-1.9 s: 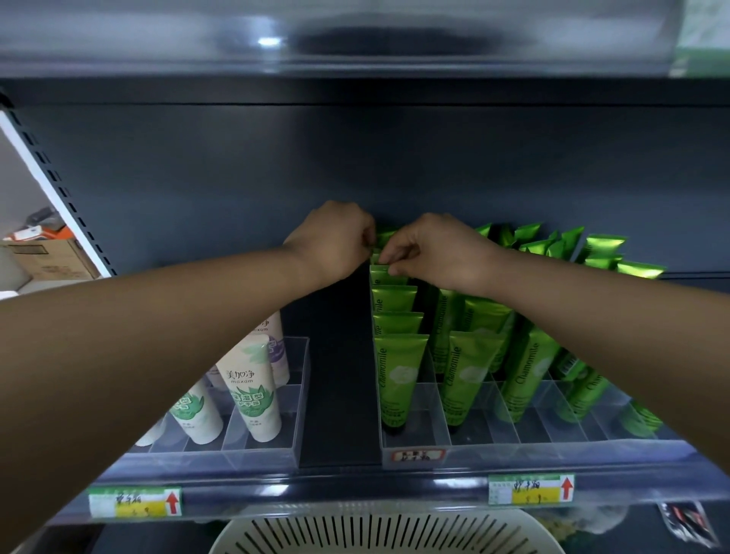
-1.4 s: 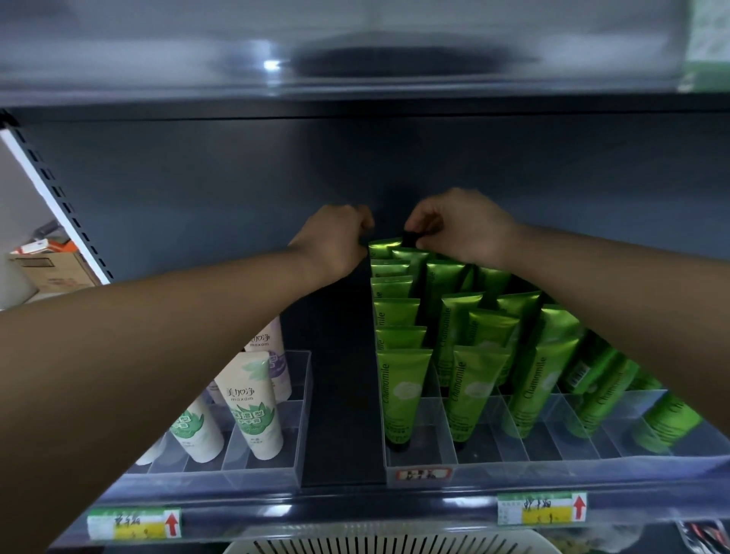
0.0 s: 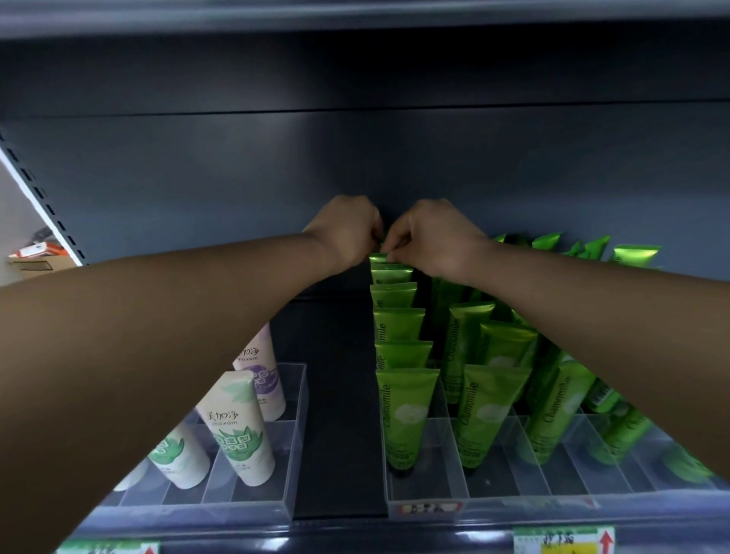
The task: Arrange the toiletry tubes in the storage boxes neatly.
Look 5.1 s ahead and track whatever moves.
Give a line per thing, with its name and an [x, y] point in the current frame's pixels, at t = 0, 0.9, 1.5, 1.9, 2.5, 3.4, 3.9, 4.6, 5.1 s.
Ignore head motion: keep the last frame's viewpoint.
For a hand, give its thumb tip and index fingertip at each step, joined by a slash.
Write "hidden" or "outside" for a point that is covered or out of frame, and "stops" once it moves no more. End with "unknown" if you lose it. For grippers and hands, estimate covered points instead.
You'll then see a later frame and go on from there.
left hand: [372, 234]/[384, 239] [382, 222]/[395, 210] [440, 240]/[443, 211] [439, 247]/[423, 253] [436, 236]/[428, 239] [428, 234]/[430, 231] [442, 245]/[448, 237] [438, 251]/[439, 256] [432, 255]/[429, 262]
right hand: [390, 252]/[380, 250] [406, 237]/[397, 221] [475, 242]/[462, 218] [465, 243]/[454, 242] [448, 249]/[447, 250] [455, 242]/[444, 228] [489, 271]/[465, 262] [469, 271]/[456, 275] [458, 274]/[445, 278]

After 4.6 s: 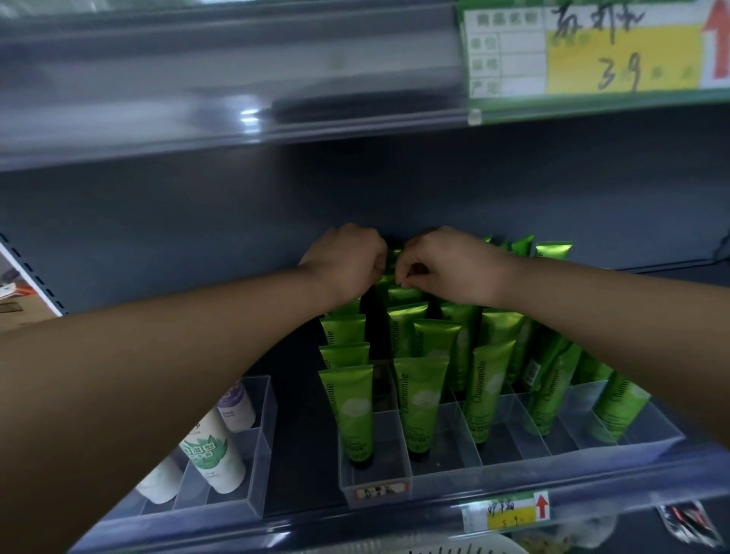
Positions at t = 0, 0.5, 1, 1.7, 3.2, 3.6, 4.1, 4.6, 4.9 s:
green chamomile tube: [435, 350] [435, 350] [435, 350] [435, 350] [415, 354] [414, 347] stops
left hand: [379, 262]/[383, 266] [375, 265]/[372, 273] [375, 270]/[382, 263] [396, 301]/[401, 288] [384, 307]/[403, 302] [386, 307]/[399, 304] [385, 305]/[399, 301] [390, 306]/[399, 294] [413, 291]/[419, 264]
right hand: [406, 278]/[396, 281] [397, 280]/[387, 285] [398, 277]/[382, 263] [435, 314]/[428, 301] [406, 343]/[399, 333] [406, 334]/[404, 326] [406, 340]/[404, 334] [419, 306]/[420, 306] [476, 286]/[474, 289]

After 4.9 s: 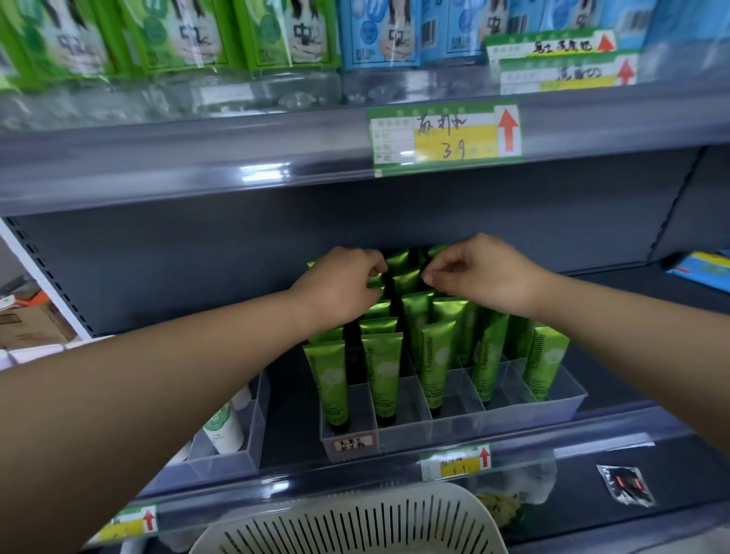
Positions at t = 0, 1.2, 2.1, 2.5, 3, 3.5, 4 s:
green chamomile tube: [448, 314] [448, 314] [448, 314] [448, 314] [448, 314] [444, 317] [430, 318]
left hand: [378, 286]/[384, 265] [363, 269]/[374, 264] [356, 270]/[368, 264] [348, 262]/[364, 257] [430, 283]/[428, 276] [409, 289]/[424, 284] [410, 283]/[413, 287]
right hand: [422, 279]/[423, 282] [431, 330]/[421, 320] [426, 336]/[418, 315] [424, 316]/[424, 313] [455, 294]/[445, 287] [444, 300]/[441, 300] [427, 305]/[423, 303]

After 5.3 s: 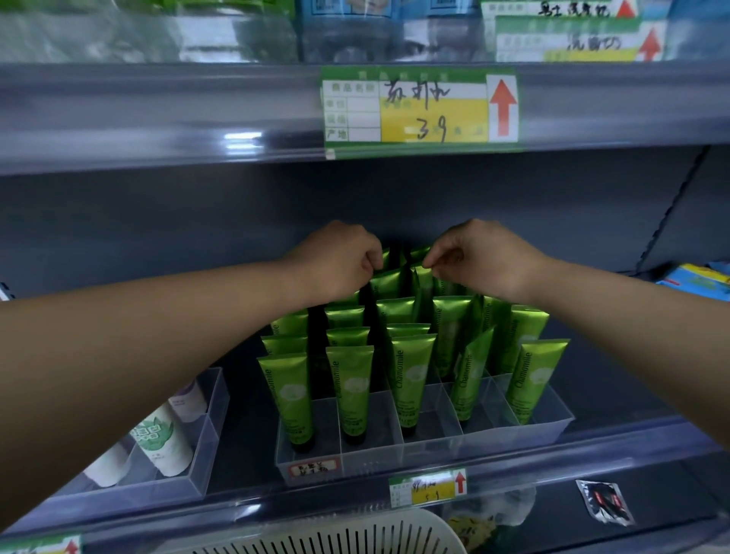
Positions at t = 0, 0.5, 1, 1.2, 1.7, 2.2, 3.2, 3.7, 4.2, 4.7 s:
green chamomile tube: [423, 287] [424, 292] [412, 295] [403, 293] [394, 293] stops
left hand: [363, 262]/[381, 264] [379, 275]/[391, 264] [375, 259]/[387, 265] [376, 258]/[383, 267] [372, 262]/[378, 267] [371, 261]/[383, 267] [375, 260]/[376, 245] [372, 254]/[375, 250] [376, 246]/[370, 245] [369, 247]/[367, 251]
right hand: [435, 267]/[422, 267] [422, 283]/[408, 282] [403, 282]/[393, 279] [395, 284]/[387, 280] [387, 285]/[379, 281] [387, 290]/[381, 281] [412, 255]/[390, 257] [391, 261]/[383, 259] [376, 263]/[370, 259] [374, 264]/[367, 258]

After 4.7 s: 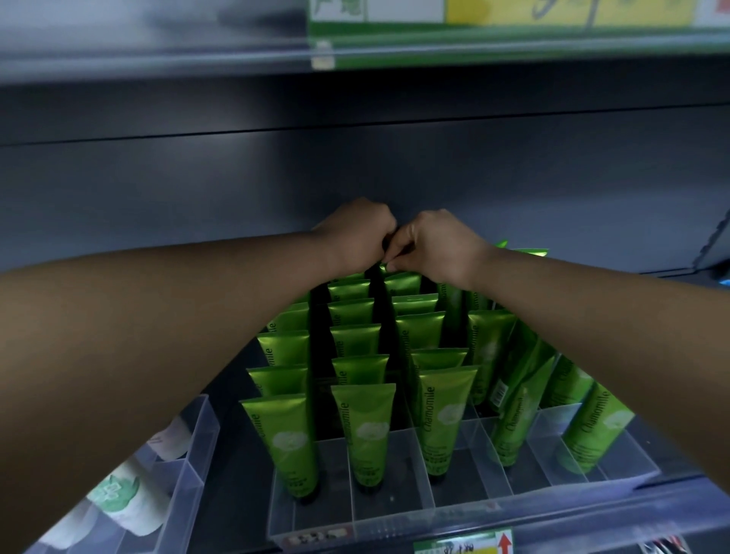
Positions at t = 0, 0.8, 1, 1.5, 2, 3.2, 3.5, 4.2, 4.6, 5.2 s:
left hand: [384, 246]/[381, 251] [380, 239]/[403, 238] [420, 234]/[429, 229] [443, 248]/[445, 242] [441, 230]/[441, 232] [429, 230]/[443, 235] [460, 260]/[458, 258] [439, 265]/[454, 265] [438, 260]/[450, 261] [442, 261]/[455, 267]
right hand: [390, 266]/[381, 259] [451, 231]/[440, 228] [458, 250]/[446, 242] [476, 244]/[456, 248] [459, 248]/[448, 246] [484, 237]/[468, 236] [493, 253]/[473, 255] [490, 264]/[479, 267] [473, 276]/[462, 282] [474, 287]/[459, 280]

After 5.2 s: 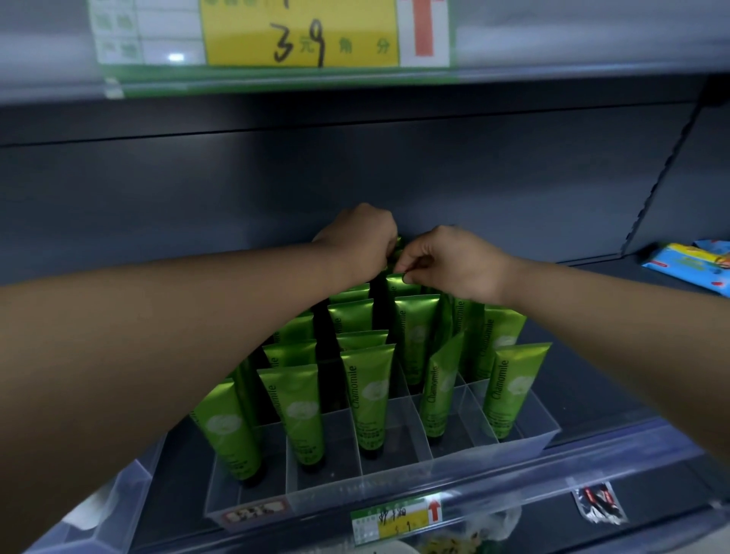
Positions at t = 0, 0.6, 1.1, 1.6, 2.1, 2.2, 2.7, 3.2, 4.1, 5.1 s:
green chamomile tube: [416, 334] [416, 334] [416, 334] [416, 334] [419, 348] [419, 347] [417, 347] [417, 330] hidden hidden
left hand: [377, 254]/[391, 259] [372, 246]/[390, 246] [416, 297]/[414, 289] [406, 292]/[416, 288] [402, 288]/[404, 291] [402, 288]/[402, 293] [408, 294]/[409, 299] [395, 281]/[406, 278] [416, 340]/[432, 344] [464, 302]/[460, 279]
right hand: [405, 276]/[394, 271] [437, 253]/[421, 248] [458, 307]/[431, 301] [441, 312]/[428, 307] [420, 320]/[410, 312] [420, 319]/[410, 312] [422, 320]/[414, 312] [420, 308]/[420, 301] [518, 347]/[503, 331] [535, 306]/[529, 295]

